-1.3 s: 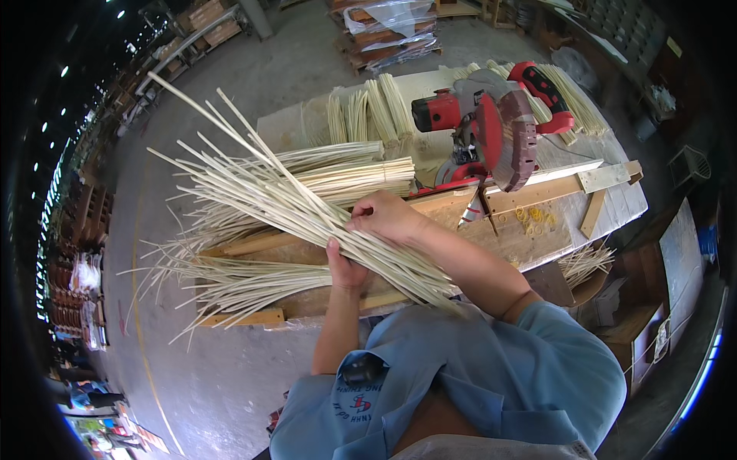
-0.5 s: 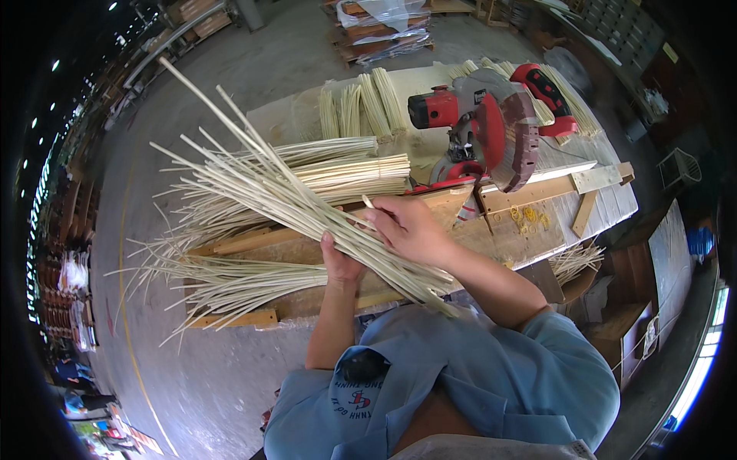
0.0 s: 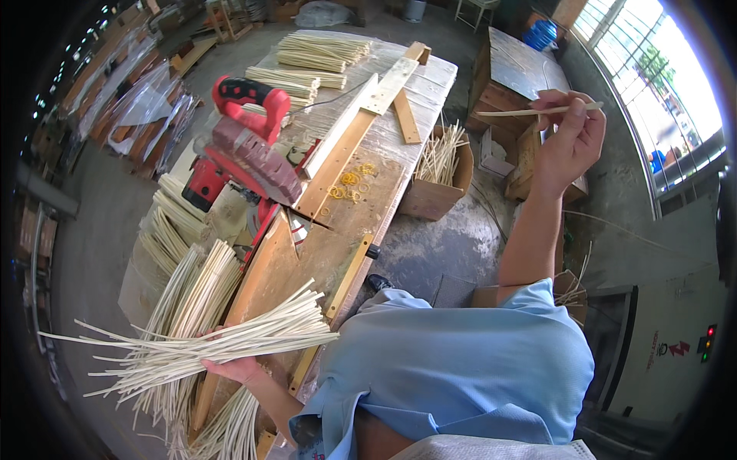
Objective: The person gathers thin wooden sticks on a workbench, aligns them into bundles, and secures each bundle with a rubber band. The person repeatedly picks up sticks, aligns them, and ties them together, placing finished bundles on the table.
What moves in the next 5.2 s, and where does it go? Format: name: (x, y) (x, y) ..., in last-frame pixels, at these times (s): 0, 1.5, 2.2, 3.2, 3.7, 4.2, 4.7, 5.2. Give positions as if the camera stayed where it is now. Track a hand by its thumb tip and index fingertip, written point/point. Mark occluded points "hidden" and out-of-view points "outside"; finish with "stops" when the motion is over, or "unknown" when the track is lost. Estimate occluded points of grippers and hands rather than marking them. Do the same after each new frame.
large loose bundle of pale sticks: (219, 346) (159, 300) (211, 319) (257, 322) (262, 318) stops
left hand: (202, 358)/(198, 331) (230, 325)/(202, 319) (237, 312)/(231, 305) (268, 329)/(274, 323) (270, 337)/(271, 327) (279, 331)/(282, 323) (283, 337)/(294, 333) (274, 341)/(284, 347)
right hand: (582, 103)/(564, 97) (185, 367)/(135, 288) (223, 346)/(227, 316) (295, 328)/(271, 319) (318, 284)/(303, 263) (295, 278)/(282, 261) (307, 311)/(311, 307) (297, 310)/(301, 304)

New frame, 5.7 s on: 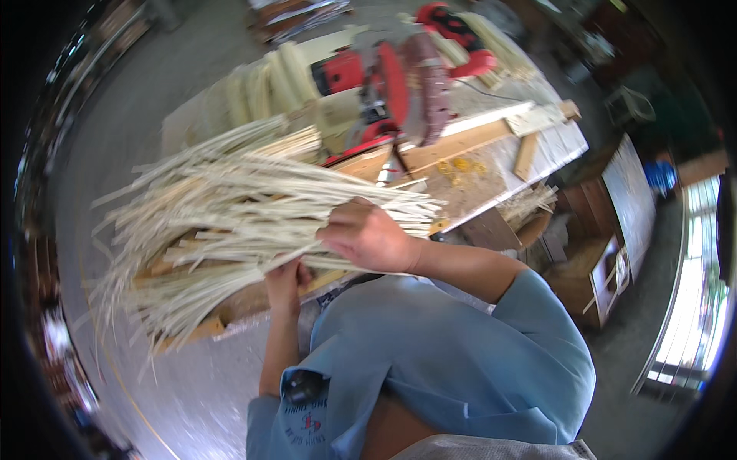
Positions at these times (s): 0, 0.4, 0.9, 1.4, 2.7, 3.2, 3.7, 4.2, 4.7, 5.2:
large loose bundle of pale sticks: (294, 207) (294, 207) (294, 207) (294, 207) (306, 216) stops
thin pale stick: (317, 246) (453, 167) (457, 141) (398, 172) hidden hidden hidden hidden hidden hidden
flat pale stick: hidden hidden hidden hidden (335, 262) (336, 262) (334, 263) (598, 218) (574, 217) (564, 231)
thin pale stick: hidden hidden hidden hidden hidden hidden (286, 230) (340, 184) (436, 136) (433, 141)
left hand: (296, 252)/(300, 259) (288, 254)/(292, 263) (282, 245)/(285, 251) (253, 250)/(257, 256) (237, 241)/(242, 252) (231, 232)/(236, 236) (245, 226)/(253, 222) (271, 193)/(275, 193) (392, 146)/(391, 147) (392, 152)/(392, 155)
right hand: (332, 245)/(327, 237) (453, 176)/(449, 168) (469, 145)/(465, 139) (442, 191)/(435, 182) (321, 258)/(343, 262) (322, 254)/(340, 265) (345, 249)/(361, 263) (555, 194)/(544, 178) (546, 222)/(534, 214) (545, 229)/(533, 221)

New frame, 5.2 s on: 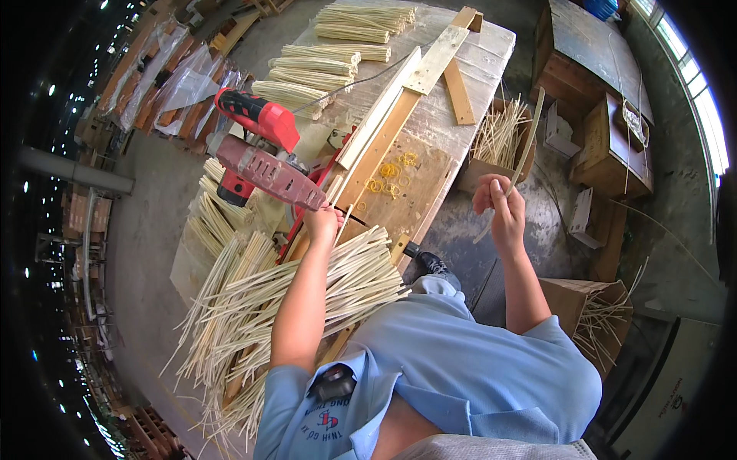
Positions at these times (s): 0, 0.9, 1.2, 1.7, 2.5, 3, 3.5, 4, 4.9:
large loose bundle of pale sticks: (317, 293) (317, 293) (317, 293) (317, 293) (302, 298) (301, 292) (293, 315) (235, 287) (216, 330)
flat pale stick: (521, 167) (519, 159) (546, 185) (544, 110) hidden hidden hidden hidden hidden
thin pale stick: (355, 164) (357, 163) (361, 207) (348, 287) hidden hidden hidden hidden hidden
left hand: (329, 202)/(331, 204) (331, 208)/(334, 212) (288, 266)/(292, 270) (277, 331)/(282, 333) (322, 342)/(331, 343) (306, 317)/(311, 301) (292, 328)/(296, 304) (276, 316)/(246, 304) (285, 311)/(263, 296)
right hand: (497, 182)/(480, 181) (492, 183)/(475, 184) (522, 177)/(505, 171) (527, 112)/(546, 108) (333, 273)/(329, 245) (331, 299)/(323, 271) (336, 327)/(306, 292) (298, 328)/(256, 280) (309, 326)/(281, 289)

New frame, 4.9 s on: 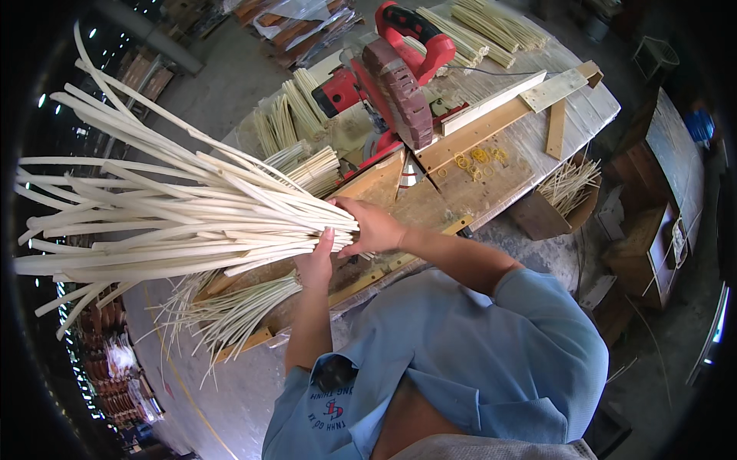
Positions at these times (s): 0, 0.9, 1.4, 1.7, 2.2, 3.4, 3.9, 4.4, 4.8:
large loose bundle of pale sticks: (236, 219) (229, 221) (231, 217) (235, 208) (229, 215) (232, 179) (232, 222) (233, 215) (222, 214)
left hand: (332, 227)/(314, 203) (324, 228)/(293, 201) (311, 227)/(281, 205) (316, 226)/(285, 206) (318, 232)/(293, 212) (286, 207)/(270, 195) (317, 228)/(295, 190) (314, 233)/(299, 196) (300, 243)/(301, 205)
right hand: (342, 254)/(335, 205) (335, 254)/(329, 209) (343, 240)/(318, 213) (335, 251)/(318, 214) (335, 262)/(323, 206) (327, 248)/(318, 211) (333, 247)/(327, 215) (331, 252)/(322, 219) (328, 253)/(315, 230)

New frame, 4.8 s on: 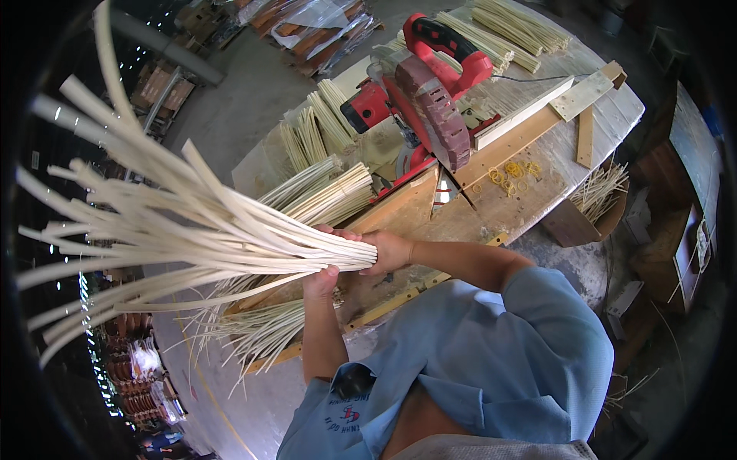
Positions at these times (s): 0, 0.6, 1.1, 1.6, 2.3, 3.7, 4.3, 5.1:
large loose bundle of pale sticks: (253, 236) (245, 243) (249, 234) (248, 235) (268, 193) (250, 280) (289, 274) (328, 262)
left hand: (337, 269)/(336, 228) (343, 259)/(314, 242) (310, 276)/(298, 242) (327, 257)/(305, 251) (348, 244)/(320, 229) (346, 283)/(321, 249) (320, 282)/(318, 253) (370, 268)/(367, 259)
right hand: (362, 273)/(350, 249) (357, 273)/(351, 249) (356, 274)/(351, 250) (352, 267)/(350, 244) (364, 271)/(348, 246) (366, 295)/(342, 263) (396, 289)/(369, 270) (393, 274)/(390, 254)

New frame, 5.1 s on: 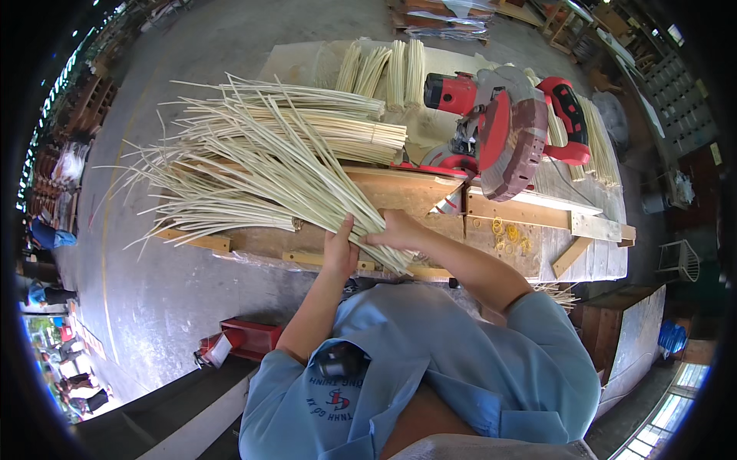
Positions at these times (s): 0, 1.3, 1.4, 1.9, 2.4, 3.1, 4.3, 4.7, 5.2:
large loose bundle of pale sticks: (313, 184) (317, 182) (315, 179) (326, 171) (330, 173) (327, 169) (266, 165) (250, 157) (247, 161)
left hand: (347, 217)/(347, 206) (349, 223)/(351, 206) (349, 222)/(351, 206) (349, 213)/(348, 195) (337, 198)/(333, 187) (355, 185)/(346, 183) (362, 224)/(350, 201) (355, 220)/(345, 201) (354, 222)/(342, 199)
right hand: (364, 236)/(369, 217) (368, 222)/(364, 221) (363, 229)/(360, 222) (379, 219)/(368, 213) (365, 222)/(364, 216) (360, 243)/(349, 213) (358, 241)/(351, 200) (354, 234)/(346, 204) (360, 229)/(350, 198)

